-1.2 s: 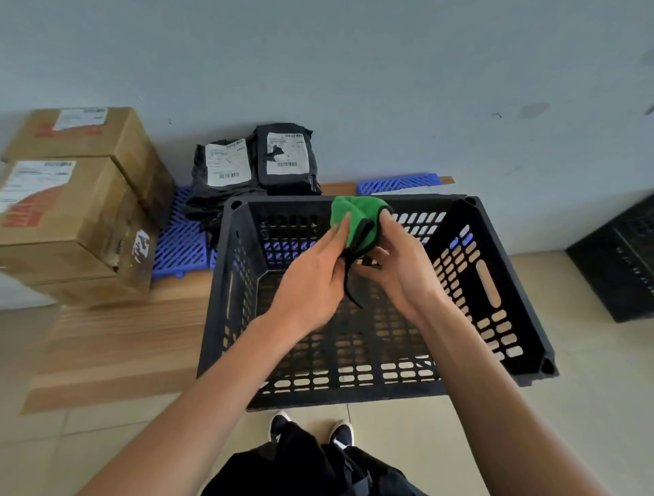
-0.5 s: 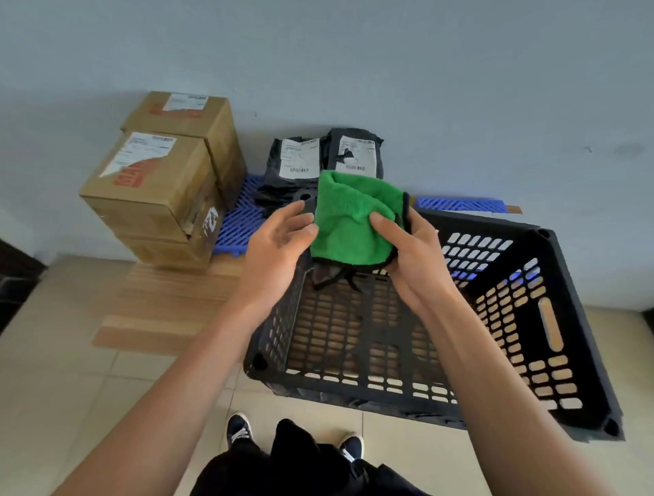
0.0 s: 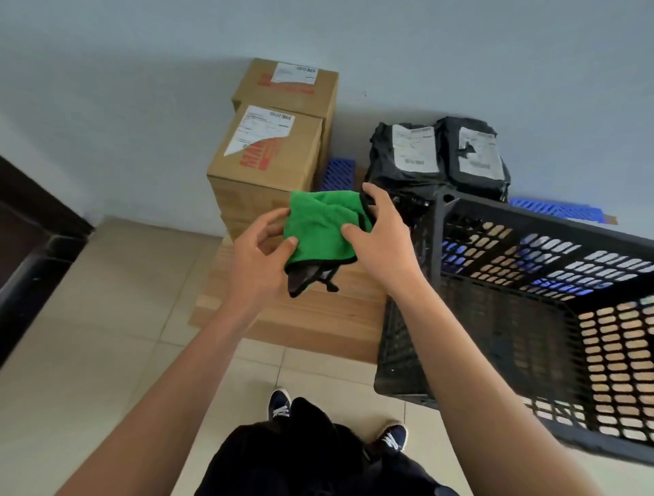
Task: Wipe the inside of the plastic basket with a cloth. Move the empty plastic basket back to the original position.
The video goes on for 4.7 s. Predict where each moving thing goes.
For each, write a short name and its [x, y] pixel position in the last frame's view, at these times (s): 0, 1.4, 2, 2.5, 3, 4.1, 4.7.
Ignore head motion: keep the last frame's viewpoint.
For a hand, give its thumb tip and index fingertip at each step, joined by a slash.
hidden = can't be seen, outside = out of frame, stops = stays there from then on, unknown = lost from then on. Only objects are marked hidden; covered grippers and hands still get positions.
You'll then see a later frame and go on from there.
green cloth with black trim: [324, 231] [315, 310] [315, 310] [315, 310] [315, 310] [315, 310] hidden
black plastic basket: [521, 319] [521, 319] [521, 319] [521, 319] [505, 336] [516, 369] outside
left hand: [292, 241]/[290, 211] [309, 270]/[316, 256] [474, 280]/[489, 264] [544, 321]/[558, 304] [564, 245]/[587, 222] [589, 262]/outside outside
right hand: [346, 225]/[364, 181] [332, 290]/[337, 267] [530, 349]/[540, 323] [599, 427]/[620, 409] [593, 405]/outside outside outside

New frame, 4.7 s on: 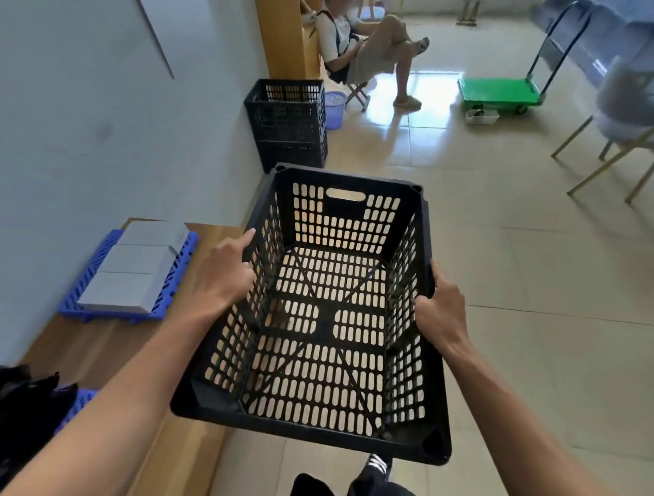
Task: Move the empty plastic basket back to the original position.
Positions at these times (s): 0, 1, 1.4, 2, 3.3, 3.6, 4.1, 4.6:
black plastic basket: [325, 310] [376, 182] [382, 144] [359, 102] [311, 64] [300, 63] [291, 65] [284, 70]
left hand: [242, 265]/[251, 222] [319, 142]/[321, 120] [337, 104]/[337, 87] [320, 74]/[316, 61] [286, 44]/[277, 37] [277, 45]/[267, 38] [280, 50]/[268, 46] [276, 54]/[264, 51]
right hand: [422, 300]/[428, 257] [441, 138]/[438, 118] [438, 102]/[438, 83] [396, 55]/[389, 43] [327, 23]/[318, 16] [311, 23]/[301, 14] [294, 28]/[284, 23] [290, 36]/[279, 30]

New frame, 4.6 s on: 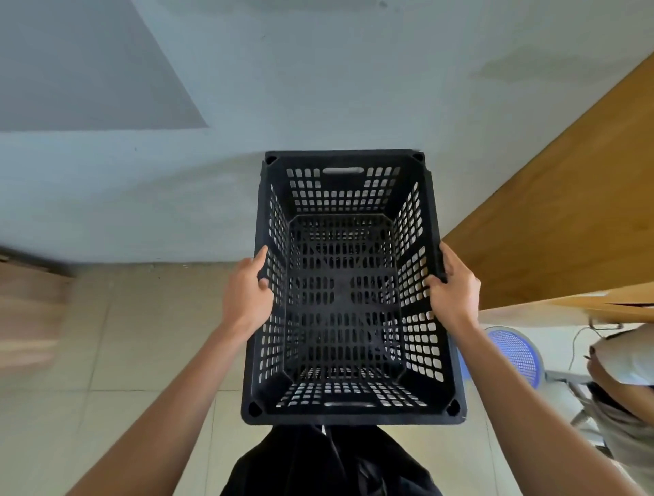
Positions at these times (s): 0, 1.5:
left hand: [256, 283]/[259, 246] [276, 289]/[267, 266]

